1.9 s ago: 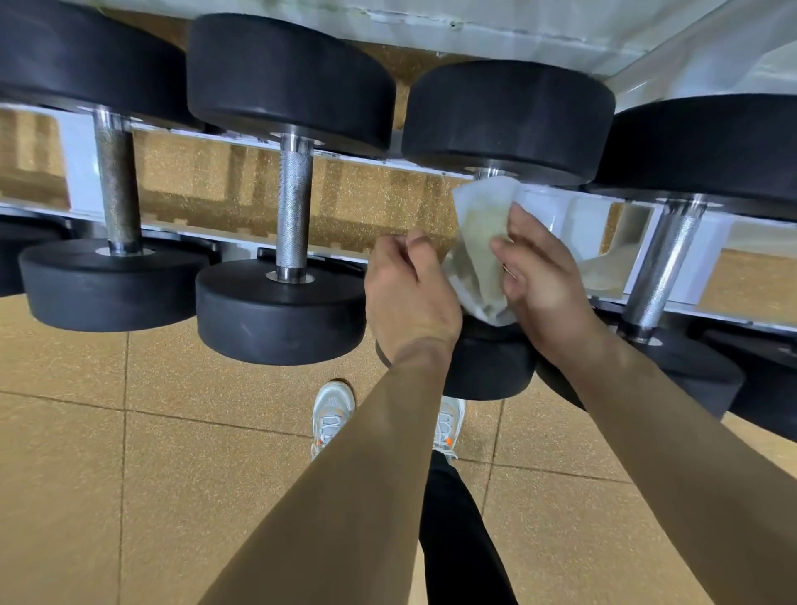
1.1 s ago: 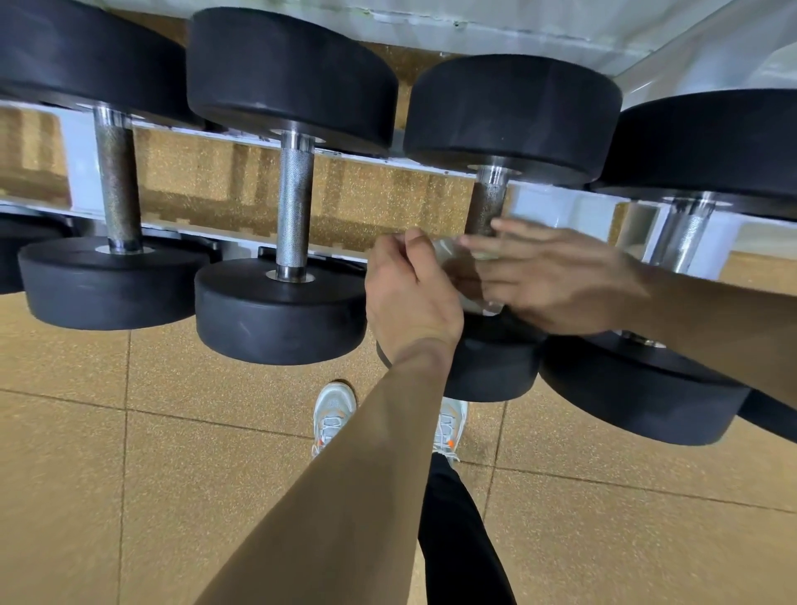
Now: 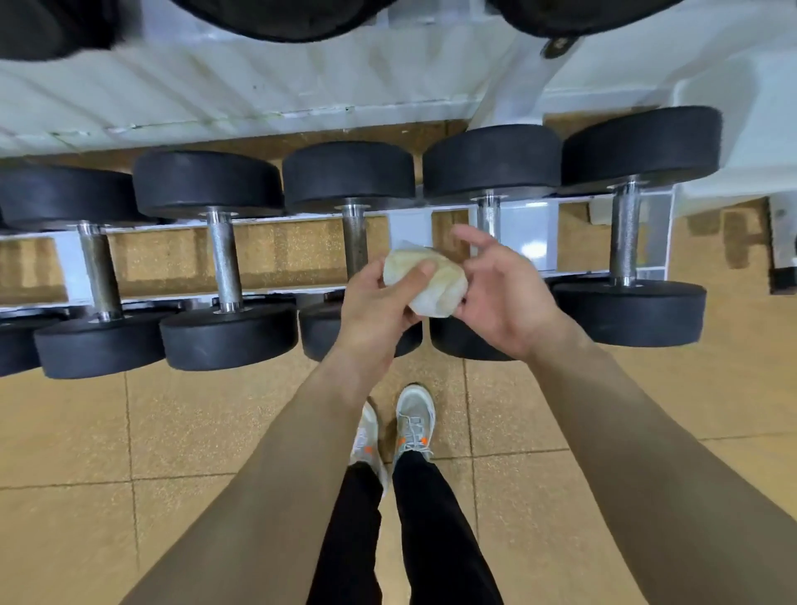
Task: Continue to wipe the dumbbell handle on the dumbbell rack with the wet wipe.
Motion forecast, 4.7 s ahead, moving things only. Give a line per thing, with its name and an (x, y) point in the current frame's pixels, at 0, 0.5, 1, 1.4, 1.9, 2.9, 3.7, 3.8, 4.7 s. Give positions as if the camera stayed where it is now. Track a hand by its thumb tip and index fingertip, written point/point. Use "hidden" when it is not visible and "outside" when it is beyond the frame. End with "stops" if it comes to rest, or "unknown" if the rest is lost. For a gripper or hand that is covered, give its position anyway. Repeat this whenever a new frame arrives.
white wet wipe: (426, 282) (457, 276) (442, 312) (476, 263) (485, 246) (473, 233) (477, 235) (481, 250) (487, 260)
left hand: (431, 269)/(425, 260) (431, 300)/(426, 289) (374, 292)/(382, 292) (425, 240)/(436, 242) (463, 246)/(430, 200) (457, 250)/(453, 256) stops
right hand: (455, 265)/(442, 239) (501, 259)/(473, 257) (486, 253)/(472, 285) (515, 262)/(497, 231) (537, 253)/(515, 222) (463, 209)/(456, 218) (467, 210)/(463, 228) (463, 237)/(457, 252) (459, 253)/(452, 261)

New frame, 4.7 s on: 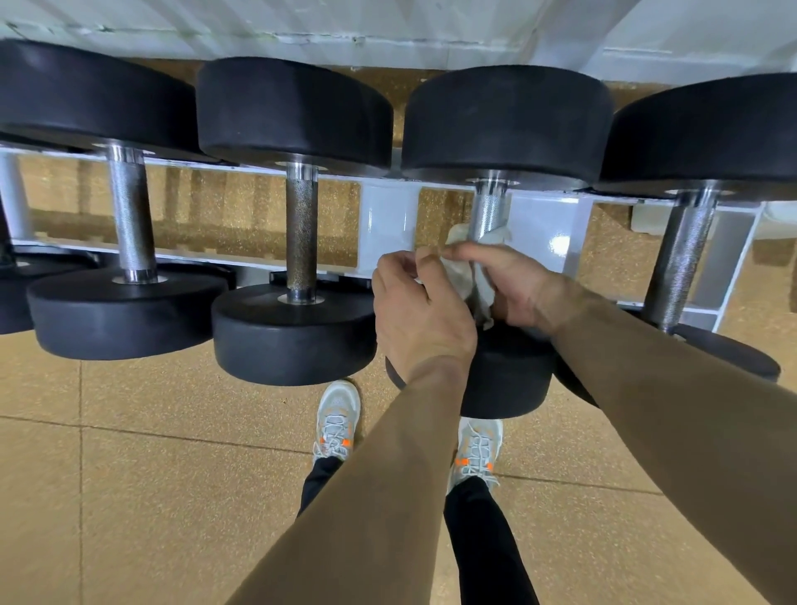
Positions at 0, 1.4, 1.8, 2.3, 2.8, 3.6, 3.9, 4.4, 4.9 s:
white wet wipe: (473, 268) (498, 226) (501, 231) (487, 265) (498, 243) (499, 241) (489, 271) (499, 235) (487, 264)
left hand: (418, 250)/(425, 261) (501, 246)/(476, 237) (534, 202)/(506, 207) (510, 273)/(484, 262) (529, 220)/(525, 229) (537, 209)/(526, 220) (519, 285)/(495, 271) (537, 205)/(517, 207) (516, 274)/(488, 265)
right hand: (434, 254)/(430, 261) (547, 299)/(530, 295) (548, 307)/(524, 312) stops

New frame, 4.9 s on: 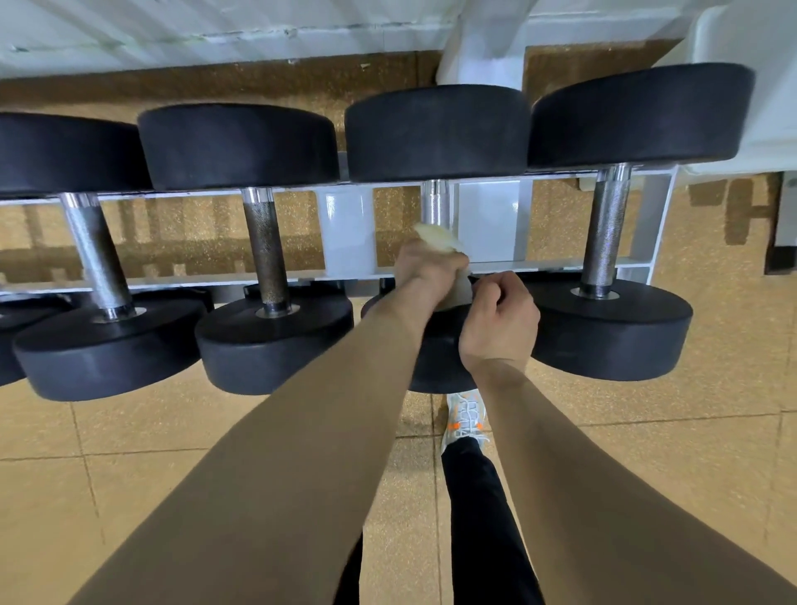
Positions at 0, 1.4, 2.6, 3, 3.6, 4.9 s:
white wet wipe: (443, 252) (431, 260) (582, 302) (626, 278) (614, 231) (589, 231)
left hand: (469, 259)/(445, 252) (459, 271)/(427, 259) (578, 317)/(565, 282) (573, 270)/(542, 243) (562, 254)/(545, 234) (571, 238)/(567, 251)
right hand: (496, 287)/(477, 300) (497, 284)/(474, 295) (631, 280)/(600, 278) (696, 265)/(693, 242) (684, 224)/(681, 218) (559, 229)/(560, 230)

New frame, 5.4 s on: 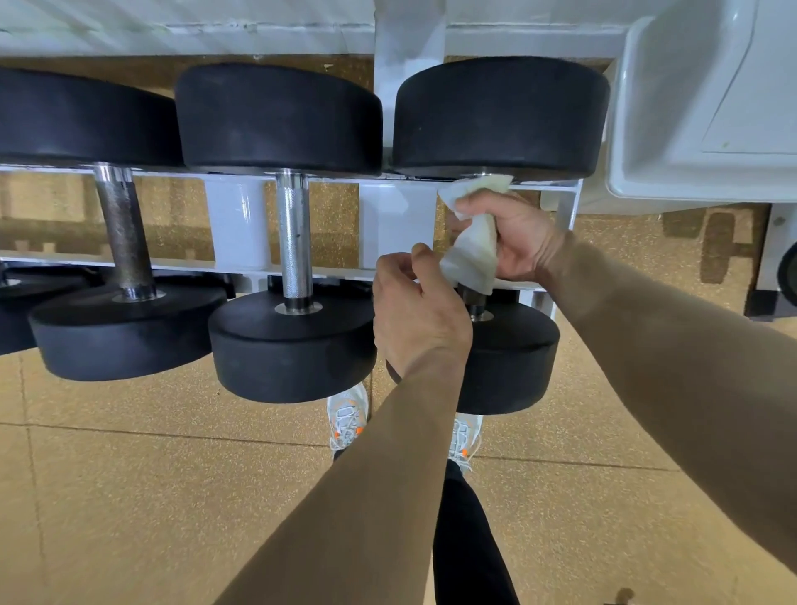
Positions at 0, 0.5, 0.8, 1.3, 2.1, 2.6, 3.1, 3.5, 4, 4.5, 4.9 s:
white wet wipe: (473, 237) (467, 246) (466, 228) (474, 247) (473, 238) (470, 248) (480, 261) (476, 244) (501, 272) (492, 266) (522, 266)
left hand: (414, 249)/(422, 262) (413, 248)/(423, 265) (412, 249)/(422, 265) (413, 247)/(423, 263) (413, 247)/(423, 263) (408, 243)/(419, 263) (395, 250)/(410, 266) stops
right hand: (448, 212)/(444, 215) (429, 276)/(449, 266) (445, 229)/(451, 221) (444, 232)/(444, 228) (448, 190)/(443, 204) (433, 267)/(452, 262) (499, 283)/(451, 266) (489, 280)/(469, 270) (543, 285)/(476, 297) (509, 276)/(462, 260) (539, 285)/(493, 238)

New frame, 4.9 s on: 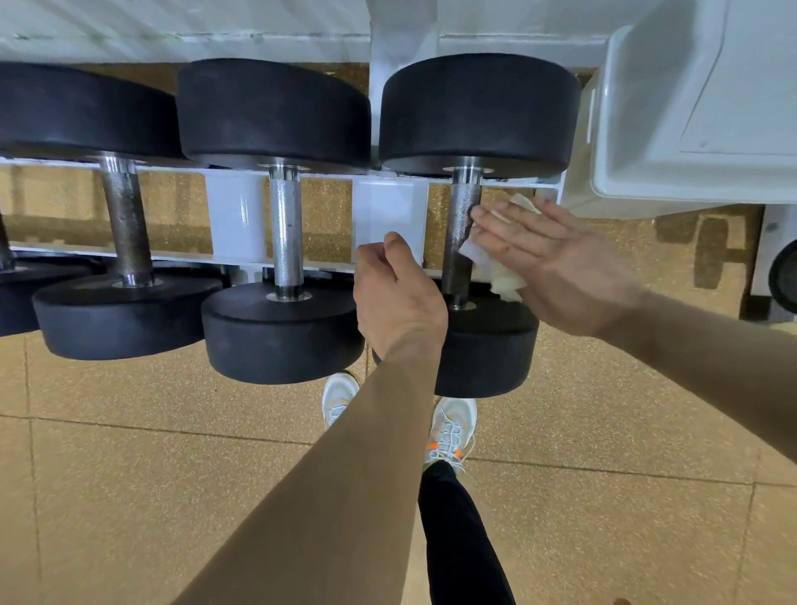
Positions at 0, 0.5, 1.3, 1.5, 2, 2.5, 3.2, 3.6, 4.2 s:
white wet wipe: (501, 256) (495, 243) (453, 232) (457, 226) (458, 223) hidden hidden (447, 254) (455, 227)
right hand: (517, 275)/(474, 230) (513, 206)/(489, 215) (475, 195)/(447, 212) (439, 216)/(443, 227) (433, 177)/(431, 191) (407, 176)/(438, 186) (402, 186)/(430, 198) (401, 244)/(419, 264) (423, 263)/(437, 267)

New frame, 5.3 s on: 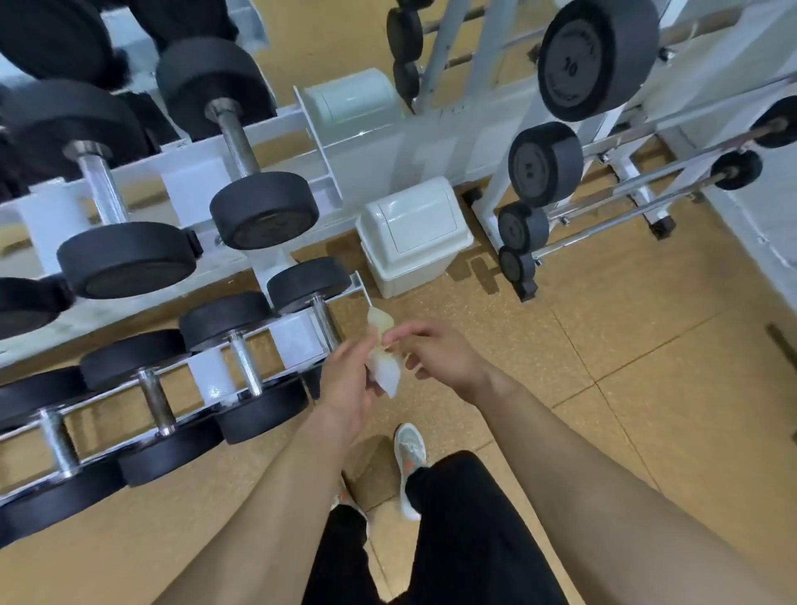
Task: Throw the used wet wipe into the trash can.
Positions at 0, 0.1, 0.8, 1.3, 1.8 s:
white wet wipe: (384, 353) (389, 355) (460, 248) (447, 228) (431, 221)
left hand: (375, 330)/(384, 336) (393, 340)/(392, 339) (444, 247)/(447, 250) (425, 236)/(414, 229) (413, 226)/(405, 216)
right hand: (399, 343)/(384, 346) (410, 337)/(394, 323) (468, 249)/(465, 240) (454, 229)/(456, 224) (444, 229)/(436, 225)

